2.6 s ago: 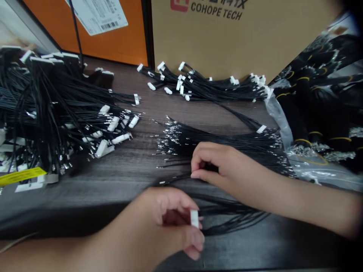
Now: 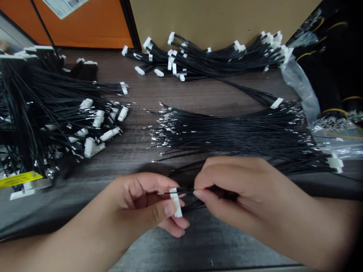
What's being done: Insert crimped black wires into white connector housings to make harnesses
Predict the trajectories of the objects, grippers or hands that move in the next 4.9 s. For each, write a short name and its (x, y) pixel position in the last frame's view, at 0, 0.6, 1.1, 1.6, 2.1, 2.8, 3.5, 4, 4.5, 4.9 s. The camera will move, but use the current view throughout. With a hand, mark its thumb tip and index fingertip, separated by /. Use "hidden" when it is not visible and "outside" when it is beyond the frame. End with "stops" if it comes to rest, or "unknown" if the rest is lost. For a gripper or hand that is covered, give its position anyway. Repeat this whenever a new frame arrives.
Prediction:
white connector housing with black wires: (176, 202) (175, 200) (174, 200) (175, 202) (175, 205) (176, 207) (179, 218) (172, 200) stops
crimped black wire: (188, 192) (203, 191) (203, 190) (195, 193) (191, 197) (186, 198) hidden hidden hidden hidden
crimped black wire: hidden hidden hidden hidden hidden hidden (179, 174) (194, 195) stops
left hand: (189, 201)/(183, 196) (186, 203)/(181, 192) (186, 197)/(183, 193) (187, 201)/(186, 195) (188, 202)/(185, 207) (192, 203)/(190, 212) (187, 215)/(183, 210) (193, 203)/(181, 193) (187, 203)/(182, 196) (189, 201)/(182, 195)
right hand: (206, 188)/(216, 199) (224, 178)/(232, 206) (223, 181)/(221, 205) (213, 186)/(216, 209) (210, 191)/(219, 218) (192, 199)/(195, 213) (187, 161)/(189, 177) (215, 184)/(217, 215) (207, 185)/(211, 205) (209, 186)/(210, 204)

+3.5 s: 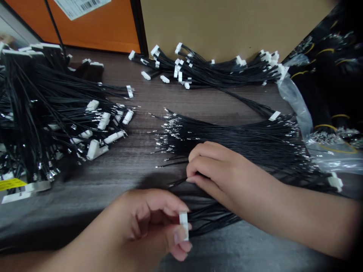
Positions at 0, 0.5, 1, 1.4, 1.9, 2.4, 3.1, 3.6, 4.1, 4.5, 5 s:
white connector housing with black wires: (184, 226) (180, 208) (179, 208) (179, 208) (179, 208) (180, 209) (182, 216) (179, 206) (177, 205) (177, 202) (179, 203)
crimped black wire: (183, 181) (199, 203) (198, 201) (199, 202) (198, 202) (198, 202) hidden hidden hidden hidden hidden
crimped black wire: hidden hidden hidden hidden hidden hidden (185, 174) (221, 194) (208, 193) (197, 197) (198, 202)
left hand: (193, 223)/(187, 218) (204, 211)/(188, 201) (195, 211)/(188, 204) (198, 209)/(189, 202) (190, 212)/(186, 203) (193, 207)/(188, 201) (192, 220)/(187, 207) (202, 211)/(186, 201) (187, 204)/(183, 198) (188, 201)/(183, 194) (187, 201)/(184, 193)
right hand: (191, 167)/(193, 183) (220, 192)/(221, 223) (214, 193)/(214, 212) (215, 194)/(213, 212) (214, 193)/(213, 210) (218, 195)/(214, 215) (193, 168)/(193, 176) (231, 183)/(239, 203) (223, 185)/(225, 205) (210, 187)/(210, 212) (212, 189)/(211, 217)

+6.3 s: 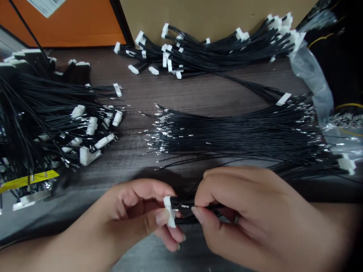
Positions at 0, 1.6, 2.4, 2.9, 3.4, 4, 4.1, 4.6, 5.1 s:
white connector housing with black wires: (170, 212) (167, 210) (170, 214) (169, 216) (170, 219) (166, 211) (167, 209) (168, 210) (169, 219)
crimped black wire: (189, 206) (189, 212) (183, 216) (181, 218) (177, 224) hidden hidden hidden hidden
crimped black wire: hidden hidden hidden hidden hidden (183, 158) (194, 184) (188, 206) hidden
left hand: (179, 212)/(182, 202) (178, 215)/(177, 204) (180, 213)/(179, 203) (186, 223)/(181, 212) (186, 224)/(182, 221) (175, 207)/(173, 198) (175, 206)/(174, 196) (176, 212)/(176, 201) (182, 220)/(179, 208)
right hand: (204, 201)/(207, 227) (209, 203)/(201, 221) (198, 201)/(203, 232) (193, 205)/(202, 233) (180, 211)/(191, 239) (196, 153)/(198, 166) (205, 170)/(209, 187) (204, 198)/(204, 221) (179, 162)/(184, 170)

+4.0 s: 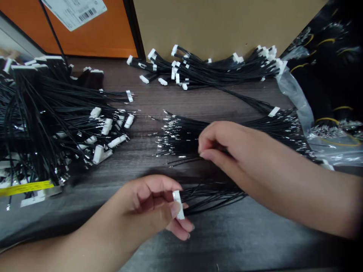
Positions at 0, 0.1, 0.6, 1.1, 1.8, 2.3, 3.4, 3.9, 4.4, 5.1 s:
white connector housing with black wires: (179, 205) (180, 203) (180, 204) (182, 211) (179, 203) (179, 201) (179, 207) (185, 218) (179, 211) (177, 203)
crimped black wire: (192, 158) (203, 181) (197, 203) hidden hidden hidden hidden hidden hidden hidden
crimped black wire: hidden hidden hidden (180, 165) (187, 184) (193, 202) hidden hidden hidden hidden
crimped black wire: hidden hidden hidden hidden hidden hidden (180, 162) (182, 177) (197, 162) (193, 198)
left hand: (188, 201)/(184, 194) (188, 200)/(185, 192) (188, 206)/(186, 197) (196, 211)/(189, 203) (191, 199)/(184, 198) (203, 200)/(186, 204) (186, 202)/(184, 196) (187, 218)/(188, 212) (189, 209)/(183, 204) (201, 204)/(189, 202)
right hand: (204, 153)/(206, 165) (213, 168)/(217, 183) (211, 195)/(212, 216) (186, 164)/(191, 171) unknown

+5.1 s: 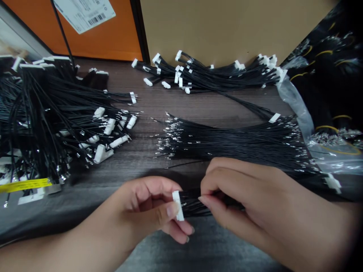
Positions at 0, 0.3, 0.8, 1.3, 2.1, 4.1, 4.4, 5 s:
white connector housing with black wires: (178, 206) (178, 205) (182, 219) (186, 215) (178, 201) (176, 198) (176, 200) (174, 201)
crimped black wire: hidden hidden hidden hidden hidden hidden (193, 198) (187, 193)
left hand: (203, 206)/(190, 205) (202, 204)/(188, 203) (194, 220)/(192, 201) (195, 234)/(190, 232) (189, 206)/(179, 222) (199, 212)/(181, 209) (194, 199)/(184, 199) (209, 178)/(198, 182)
right hand: (204, 185)/(208, 211) (202, 187)/(213, 215) (225, 202)/(209, 207) (244, 206)/(238, 236) (185, 152)/(182, 159) unknown

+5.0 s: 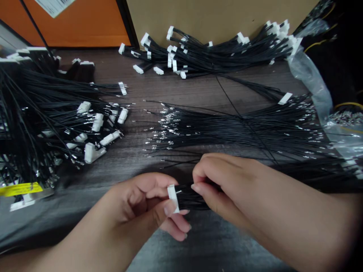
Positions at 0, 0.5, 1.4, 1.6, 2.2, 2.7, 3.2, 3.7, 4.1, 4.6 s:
crimped black wire: (187, 189) (182, 192) (186, 194) (186, 193) (185, 199) (185, 198) (186, 196) (187, 192) (190, 194) (186, 190)
left hand: (209, 173)/(199, 176) (201, 203)/(190, 207) (186, 200)/(185, 206) (196, 205)/(192, 208) (207, 209)/(192, 201) (193, 201)/(186, 198) (190, 200)/(188, 200) (207, 210)/(191, 202) (196, 198)/(191, 195) (193, 202)/(193, 205)
right hand: (205, 178)/(206, 203) (199, 183)/(199, 204) (202, 180)/(222, 203) (204, 181)/(209, 200) (204, 196)/(186, 211) (195, 204)/(176, 211) (217, 188)/(200, 218) (209, 184)/(195, 207) (206, 190)/(192, 215) (181, 186)/(172, 186)

